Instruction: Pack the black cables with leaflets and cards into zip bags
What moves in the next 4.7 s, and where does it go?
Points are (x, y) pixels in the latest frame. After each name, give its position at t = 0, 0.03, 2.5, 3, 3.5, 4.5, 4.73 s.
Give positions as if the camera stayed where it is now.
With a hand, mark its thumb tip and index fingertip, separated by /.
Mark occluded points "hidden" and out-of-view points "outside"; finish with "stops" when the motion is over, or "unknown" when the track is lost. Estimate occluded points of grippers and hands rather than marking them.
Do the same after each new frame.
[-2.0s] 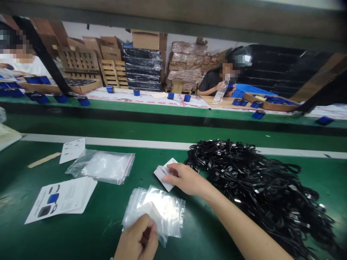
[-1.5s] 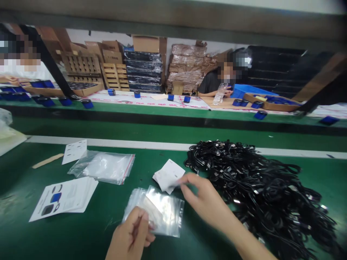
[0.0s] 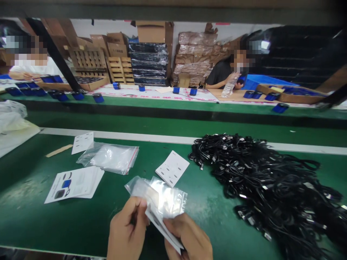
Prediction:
clear zip bag: (142, 194) (139, 193) hidden hidden (159, 191) (153, 197) (153, 196)
folded white leaflet: (163, 226) (163, 225) hidden hidden (159, 190) (153, 195) (153, 194)
coiled black USB cable: hidden hidden (295, 237) (245, 200) (257, 214) (188, 214) (189, 215)
right hand: (171, 230)/(163, 231) (171, 229)/(163, 228) (290, 235)/(287, 227) (244, 209)/(248, 195) (255, 215)/(251, 194) (190, 214)/(188, 213) (191, 218)/(191, 218)

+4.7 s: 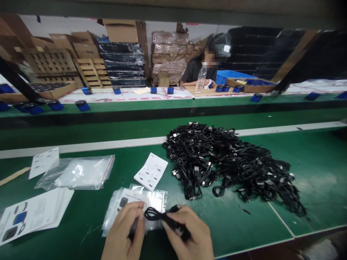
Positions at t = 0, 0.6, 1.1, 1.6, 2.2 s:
folded white leaflet: (129, 205) (126, 207) (126, 209) (128, 210) (126, 212)
coiled black USB cable: (165, 218) (164, 220) (160, 220) (148, 222) (143, 220)
left hand: (143, 217)/(146, 218) (142, 220)/(146, 224) (140, 217)/(144, 225) (141, 225)/(148, 233) (139, 231)/(145, 239)
right hand: (167, 221)/(166, 221) (165, 220)/(164, 229) (165, 223)/(161, 230) (155, 230)/(145, 226) (157, 228)/(153, 225)

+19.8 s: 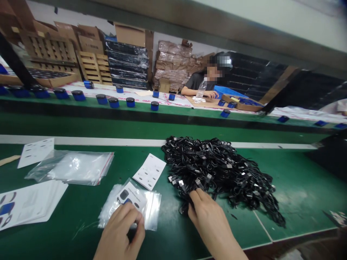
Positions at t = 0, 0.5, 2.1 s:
coiled black USB cable: (187, 200) (184, 197) (152, 213)
left hand: (140, 218)/(140, 231) (140, 216)/(136, 231) (134, 217)/(140, 217)
right hand: (196, 202)/(191, 204) (187, 199)/(187, 201) (150, 215)/(152, 212)

